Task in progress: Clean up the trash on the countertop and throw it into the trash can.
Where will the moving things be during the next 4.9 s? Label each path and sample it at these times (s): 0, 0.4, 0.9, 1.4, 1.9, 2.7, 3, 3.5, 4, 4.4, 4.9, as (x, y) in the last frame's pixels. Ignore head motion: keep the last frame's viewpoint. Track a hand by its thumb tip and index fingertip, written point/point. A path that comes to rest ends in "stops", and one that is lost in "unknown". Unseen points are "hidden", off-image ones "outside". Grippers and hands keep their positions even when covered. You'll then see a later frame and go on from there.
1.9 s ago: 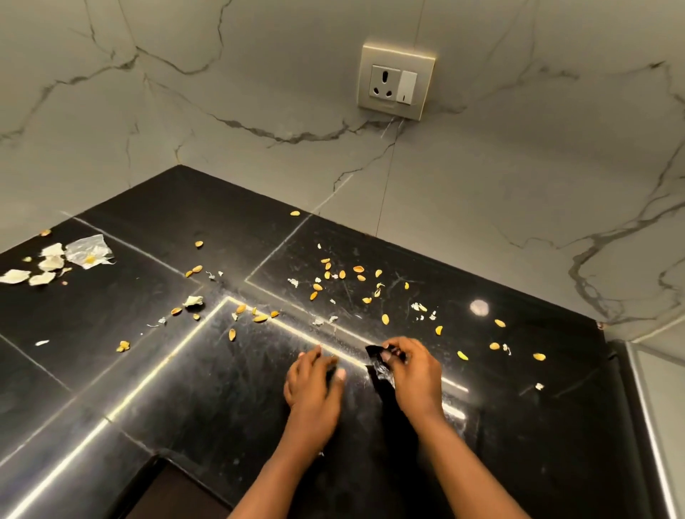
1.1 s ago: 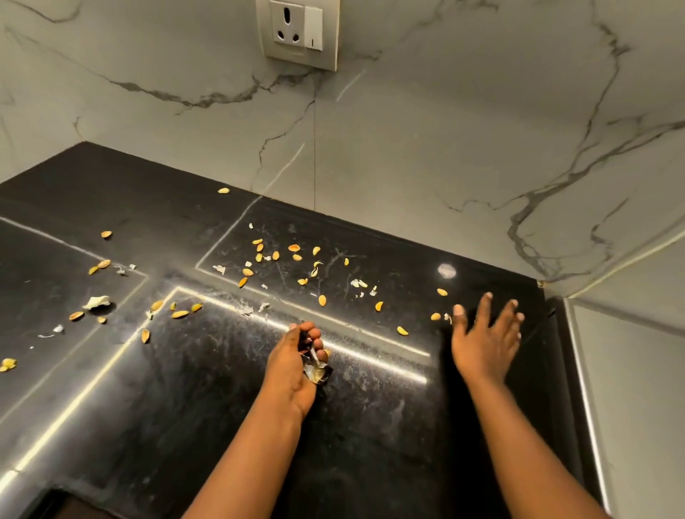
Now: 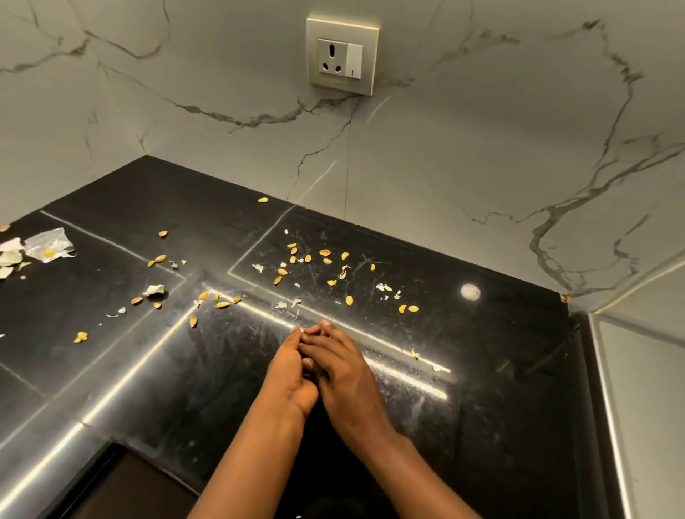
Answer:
crumpled black and silver wrapper: (274, 366) (247, 371) (174, 317) (165, 287) (153, 281) (140, 308) (115, 313) (27, 324) (45, 328) (24, 371) outside
handful of nut shells and scraps: (323, 268) (323, 268) (293, 262) (255, 273) (225, 274) (232, 278) (230, 281) (184, 282) (201, 286) (214, 289) (178, 432)
left hand: (300, 326)/(320, 328) (235, 329)/(237, 334) (175, 295)/(185, 295) (175, 276)/(178, 272) (166, 268)/(168, 265) (164, 290)/(162, 288) (140, 294)/(141, 290) (60, 307)/(62, 308) (73, 316)/(70, 313) (46, 337)/(41, 344) (35, 484)/(29, 507)
right hand: (307, 358)/(295, 346) (392, 308)/(439, 299) (285, 248)/(313, 238) (264, 258)/(269, 253) (225, 281)/(239, 260) (241, 374)/(292, 348) (237, 292)/(280, 265) (163, 304)/(185, 290) (205, 289)/(202, 290) (230, 265)/(217, 278) (184, 382)/(184, 397)

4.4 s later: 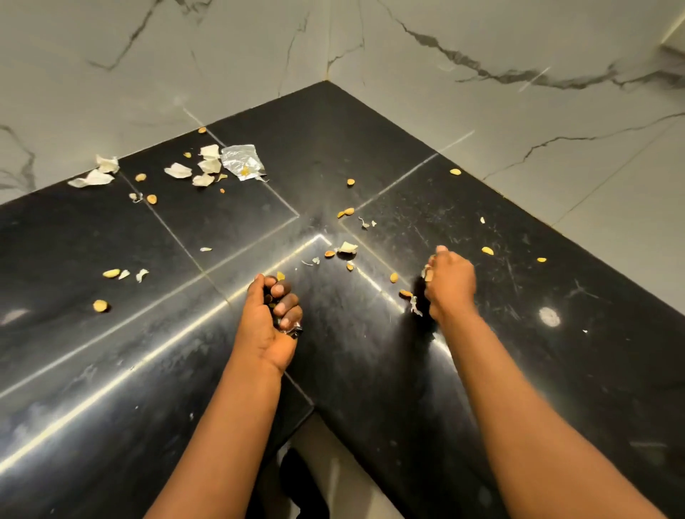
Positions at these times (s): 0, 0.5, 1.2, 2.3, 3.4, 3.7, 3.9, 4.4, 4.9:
crumpled black and silver wrapper: (290, 327) outside outside outside outside outside outside hidden hidden
handful of nut shells and scraps: (428, 275) (472, 479) outside hidden hidden hidden hidden hidden hidden
left hand: (266, 274)/(271, 284) (280, 445)/(290, 478) outside outside outside outside outside (208, 337)/(216, 324) (143, 297)/(78, 301)
right hand: (440, 250)/(428, 261) (455, 406)/(461, 427) outside outside (365, 493)/(357, 502) (326, 414)/(322, 426) (326, 355)/(326, 362) (338, 336)/(337, 349) (444, 301)/(483, 298)

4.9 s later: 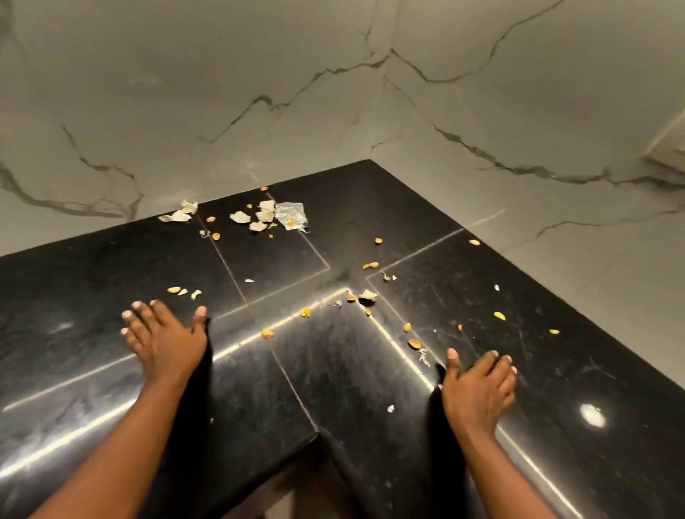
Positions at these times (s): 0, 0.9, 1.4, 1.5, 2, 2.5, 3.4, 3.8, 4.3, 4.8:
bunch of white paper scraps: (261, 216) (261, 216) (261, 216) (261, 216) (261, 216) (261, 216) (261, 216) (269, 223) (275, 228) (279, 241)
left hand: (196, 311)/(148, 307) (383, 296)/(376, 277) (343, 283)/(346, 269) (343, 283)/(347, 270) (342, 282)/(347, 273) (337, 284)/(348, 278) (177, 206)/(163, 205) (243, 218)/(250, 211) (249, 195)/(256, 191) (275, 195)/(279, 185)
right hand: (452, 356)/(492, 359) (437, 302)/(453, 285) (416, 297)/(440, 284) (381, 302)/(390, 282) (485, 352)/(527, 352) (377, 383)/(421, 393) (386, 272)/(403, 264) (384, 273)/(403, 263) (382, 272)/(402, 263) (382, 263)/(404, 268)

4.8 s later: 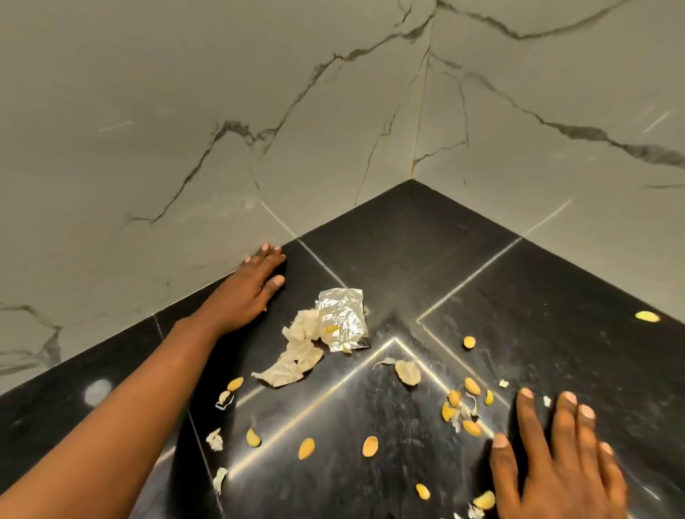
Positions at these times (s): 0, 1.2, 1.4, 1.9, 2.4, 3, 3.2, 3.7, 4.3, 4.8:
silver and green foil wrapper: (342, 319) (390, 359) (381, 362) (381, 362) (381, 362) (379, 365) (372, 433) (387, 441) (393, 395) (395, 396)
bunch of white paper scraps: (296, 349) (362, 402) (402, 438) (402, 438) (402, 438) (402, 438) (400, 457) (416, 466) (406, 412) (414, 406)
left hand: (279, 276)/(284, 253) (339, 443)/(356, 387) (296, 370)/(302, 333) (298, 370)/(292, 337) (298, 370)/(291, 341) (302, 368)/(298, 344) (313, 385)/(312, 358) outside/(353, 387) (394, 428)/(381, 402) (397, 399)/(373, 405)
right hand: (507, 428)/(536, 402) (518, 445)/(540, 402) (543, 440)/(535, 397) (595, 323)/(595, 325) (663, 433)/outside (411, 340)/(391, 322) (444, 429)/(412, 416) outside/(453, 436) (419, 431)/(423, 429) (427, 435)/(432, 442)

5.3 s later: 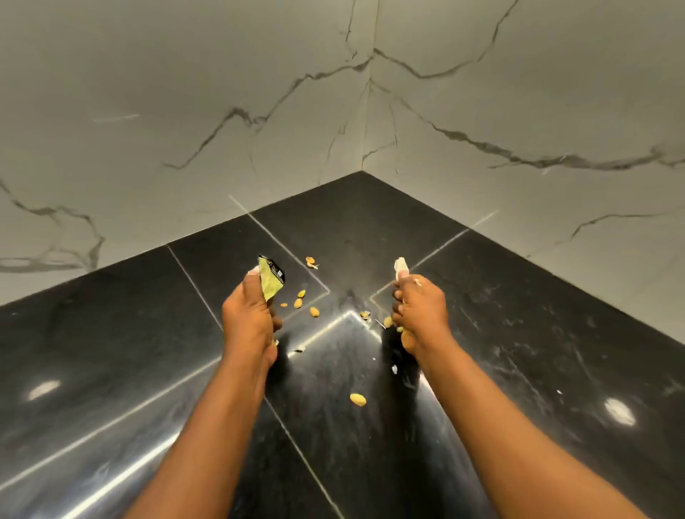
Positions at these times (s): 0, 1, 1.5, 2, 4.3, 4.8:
silver and green foil wrapper: (270, 277) outside outside outside outside outside
bunch of white paper scraps: (401, 270) outside outside outside outside outside
left hand: (254, 267)/(269, 281) outside outside outside unknown
right hand: (404, 268)/(401, 289) outside outside outside unknown

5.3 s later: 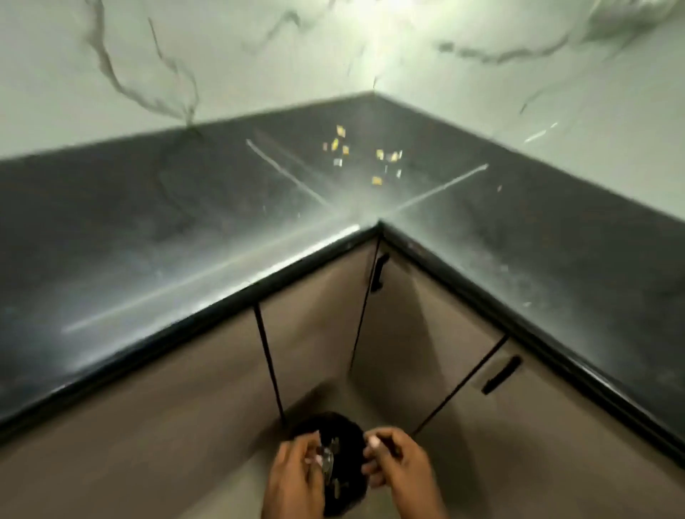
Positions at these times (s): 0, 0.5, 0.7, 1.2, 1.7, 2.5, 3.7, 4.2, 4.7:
small bunch of nut shells: (362, 153) (362, 153) (362, 153) (362, 153) (362, 153) (369, 180) (400, 205) (396, 211) (393, 208)
left hand: (318, 457)/(326, 434) (316, 289)/(328, 282) (296, 220)/(324, 224) (321, 141)/(325, 142) (344, 146)/(321, 146) (340, 145)/(322, 145) (394, 159)/(378, 158) (410, 322)/(408, 304) (365, 253)/(369, 230)
right hand: (371, 444)/(364, 446) (418, 322)/(405, 323) (433, 253)/(420, 253) (409, 141)/(406, 140) (380, 142)/(368, 140) (368, 149)/(348, 145) (416, 154)/(410, 143) (406, 169)/(389, 169) (401, 178)/(385, 176)

